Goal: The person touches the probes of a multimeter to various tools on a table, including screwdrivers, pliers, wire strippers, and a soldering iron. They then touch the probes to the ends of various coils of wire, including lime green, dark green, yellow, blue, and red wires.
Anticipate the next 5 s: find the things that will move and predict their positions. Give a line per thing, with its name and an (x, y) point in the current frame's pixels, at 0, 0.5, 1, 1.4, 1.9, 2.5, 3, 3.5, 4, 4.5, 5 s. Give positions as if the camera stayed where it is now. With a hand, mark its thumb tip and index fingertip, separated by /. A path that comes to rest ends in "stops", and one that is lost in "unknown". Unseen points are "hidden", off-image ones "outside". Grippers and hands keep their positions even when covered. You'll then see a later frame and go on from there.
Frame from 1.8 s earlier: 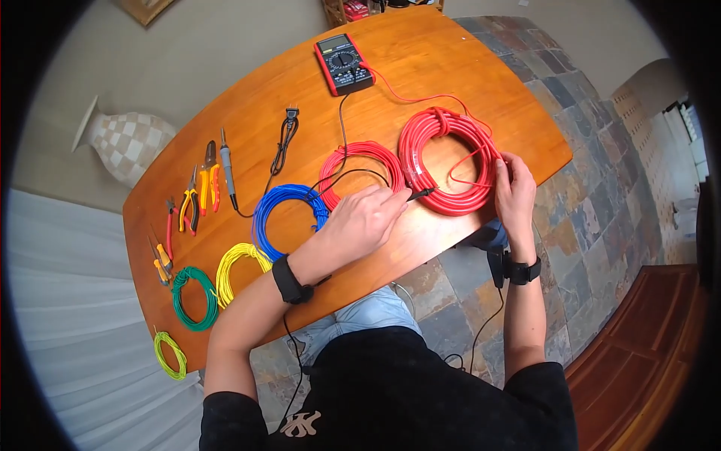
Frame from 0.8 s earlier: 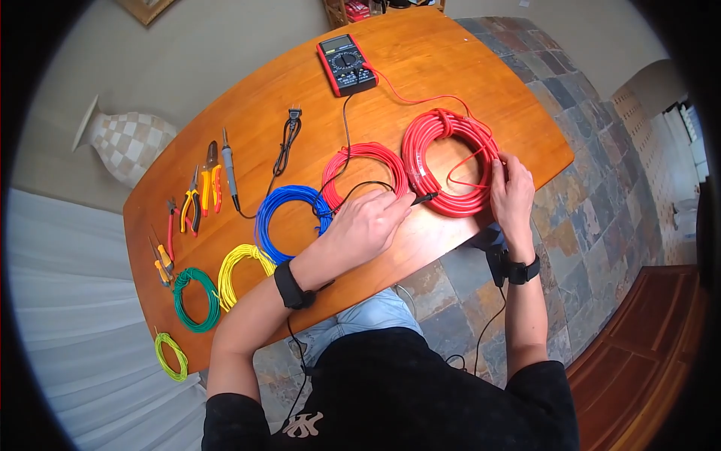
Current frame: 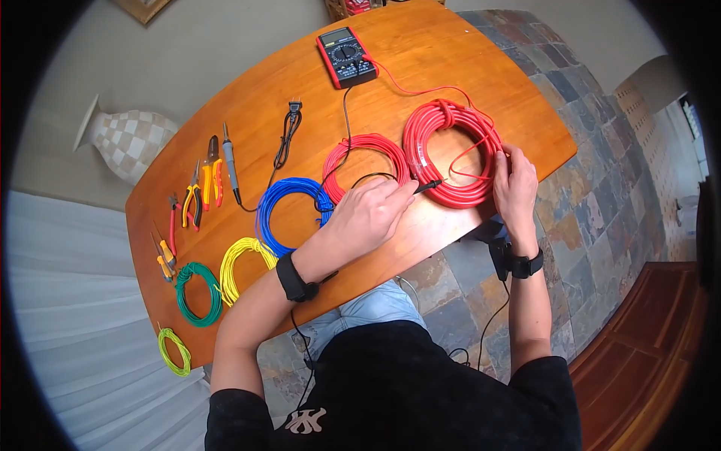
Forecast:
red and black digital multimeter: (346, 58) (346, 58) (331, 60) (310, 39) hidden (123, 280) (138, 268) stops
black test probe: (424, 188) (405, 185) (222, 245) (205, 264) (117, 406) outside (138, 442) (136, 380) (151, 349) (152, 343) (152, 342)
red test probe: (495, 141) (506, 90) hidden hidden hidden hidden hidden (143, 344) (171, 339) stops
left hand: (408, 203)/(416, 183) (389, 198)/(392, 178) (224, 282)/(225, 252) (215, 293)/(219, 279) (136, 413)/(128, 407) outside (150, 447)/(140, 441) (142, 393)/(139, 384) (154, 358)/(151, 352) (153, 351)/(151, 345) (154, 349)/(151, 344)
right hand: (500, 153)/(503, 148) (518, 111)/(519, 108) (331, 48)/(348, 39) (313, 52)/(329, 44) unknown

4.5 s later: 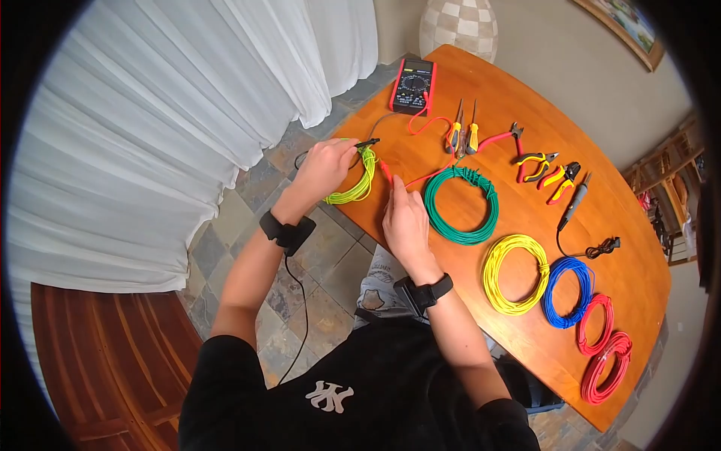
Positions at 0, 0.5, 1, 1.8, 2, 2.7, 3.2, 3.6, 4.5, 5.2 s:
black test probe: (363, 144) (363, 143) (363, 142) (391, 141) (443, 157) (451, 157) (450, 158) (450, 158) (486, 247) (494, 242)
red test probe: (386, 173) (386, 172) (386, 172) (474, 176) (500, 187) (486, 186) (485, 186) (484, 186) (592, 273) (552, 284)
left hand: (353, 149)/(355, 141) (354, 148)/(355, 139) (352, 148)/(353, 139) (374, 150)/(378, 143) (430, 161)/(431, 151) (443, 162)/(441, 155) (441, 161)/(439, 154) (440, 162)/(440, 154) (469, 258)/(476, 245) (479, 252)/(485, 240)
right hand: (392, 197)/(397, 178) (393, 196)/(398, 178) (394, 198)/(398, 178) (476, 203)/(483, 183) (497, 209)/(506, 193) (487, 213)/(494, 194) (488, 213)/(494, 195) (487, 213)/(494, 193) (574, 290)/(578, 282) (558, 303)/(562, 298)

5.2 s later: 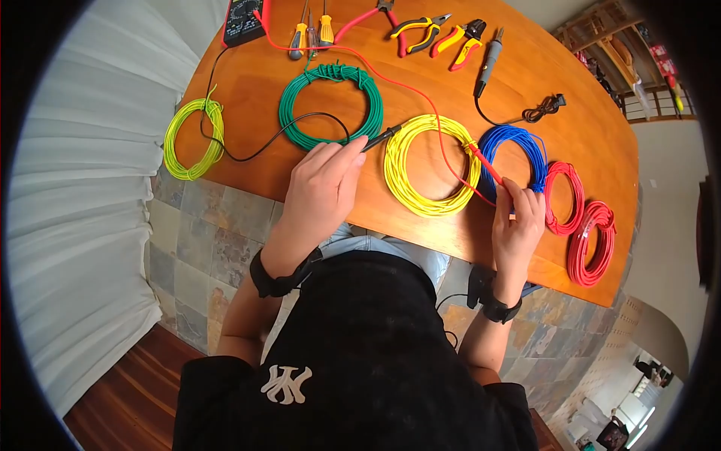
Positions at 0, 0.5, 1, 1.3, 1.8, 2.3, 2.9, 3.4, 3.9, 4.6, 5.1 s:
black test probe: (377, 140) (376, 139) (377, 140) (376, 142) (377, 142) (489, 162) (524, 197) (521, 198) (521, 199) (534, 175) (521, 196)
red test probe: (488, 167) (484, 170) (484, 170) (482, 170) (484, 169) (588, 238) (537, 211) (537, 212) (537, 212) (549, 227) (539, 214)
left hand: (360, 160)/(363, 141) (359, 160)/(360, 142) (360, 161)/(360, 144) (355, 159)/(363, 141) (353, 158)/(361, 139) (451, 175)/(462, 157) (511, 204)/(516, 193) (504, 204)/(512, 195) (504, 205)/(512, 194) (517, 184)/(520, 170) (508, 201)/(509, 190)
right hand: (504, 189)/(507, 182) (498, 193)/(502, 186) (498, 194)/(502, 187) (498, 195)/(501, 188) (500, 195)/(504, 190) (568, 236)/(569, 233) (524, 232)/(537, 219) (524, 233)/(536, 219) (524, 233)/(536, 219) (538, 240)/(542, 226) (528, 235)/(536, 220)

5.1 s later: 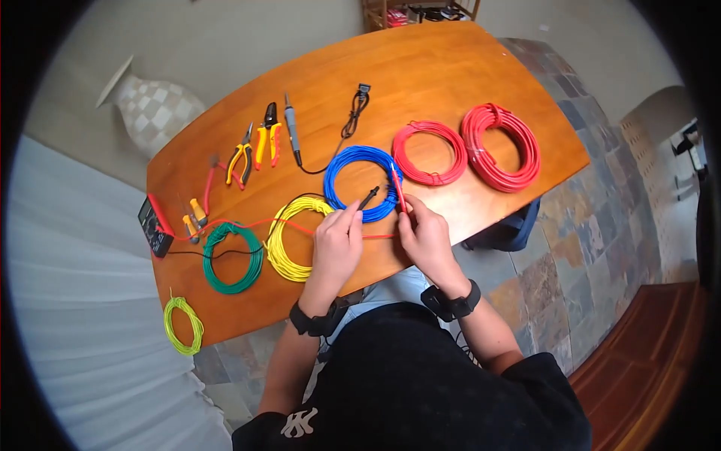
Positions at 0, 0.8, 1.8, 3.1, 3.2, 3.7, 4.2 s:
black test probe: (367, 200) (357, 193) (412, 126) (412, 124) (412, 124) (411, 124) (337, 123)
red test probe: (399, 193) (419, 187) (433, 205) (433, 206) (432, 206) (434, 204) (434, 176)
left hand: (358, 215)/(357, 205) (347, 210)/(347, 198) (406, 131)/(403, 126) (407, 129)/(403, 125) (407, 130)/(403, 125) (407, 132)/(403, 130) (329, 146)/(335, 146)
right hand: (405, 215)/(403, 198) (416, 206)/(415, 196) (421, 223)/(421, 217) (422, 223)/(421, 218) (422, 223)/(421, 218) (424, 222)/(422, 216) (426, 199)/(424, 182)

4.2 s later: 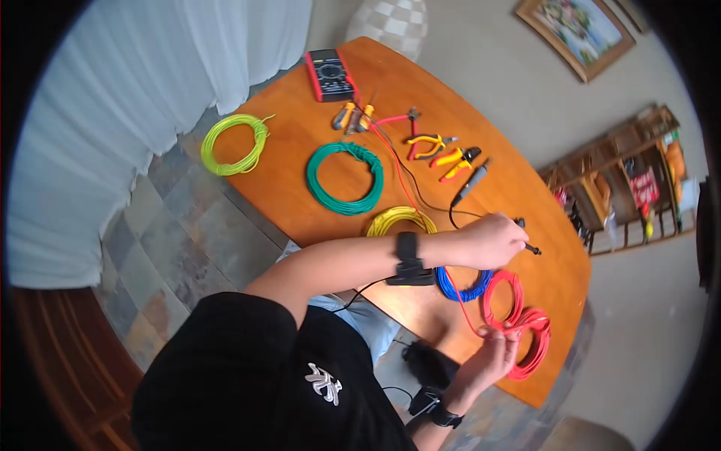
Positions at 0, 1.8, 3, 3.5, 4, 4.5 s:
red and black digital multimeter: (330, 76) hidden (550, 240) stops
black test probe: (528, 247) hidden (569, 312) (521, 346) stops
red test probe: (518, 328) hidden (606, 363) (549, 358) (633, 358) (553, 356)

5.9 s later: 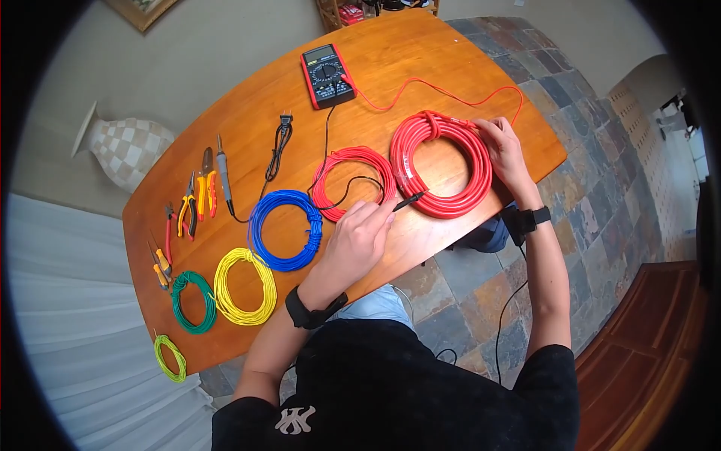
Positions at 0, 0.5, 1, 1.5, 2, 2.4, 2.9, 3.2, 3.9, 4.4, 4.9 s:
red and black digital multimeter: (328, 76) (328, 76) (320, 76) (316, 57) hidden (84, 276) (121, 303) (127, 300) (126, 307) stops
black test probe: (407, 202) (405, 202) (272, 222) (208, 291) (107, 409) outside outside outside (114, 444) (90, 430) (107, 388)
red test probe: (463, 123) (484, 108) hidden hidden hidden hidden hidden hidden hidden (69, 344) (156, 379)
left hand: (389, 219)/(395, 201) (386, 217)/(391, 197) (252, 264)/(262, 242) (209, 317)/(211, 300) (131, 426)/(120, 420) outside outside outside outside/(120, 447) (94, 435)/(89, 431) (112, 399)/(107, 392)
right hand: (480, 136)/(476, 123) (492, 122)/(484, 107) (317, 71)/(353, 56) (313, 72)/(337, 58) unknown

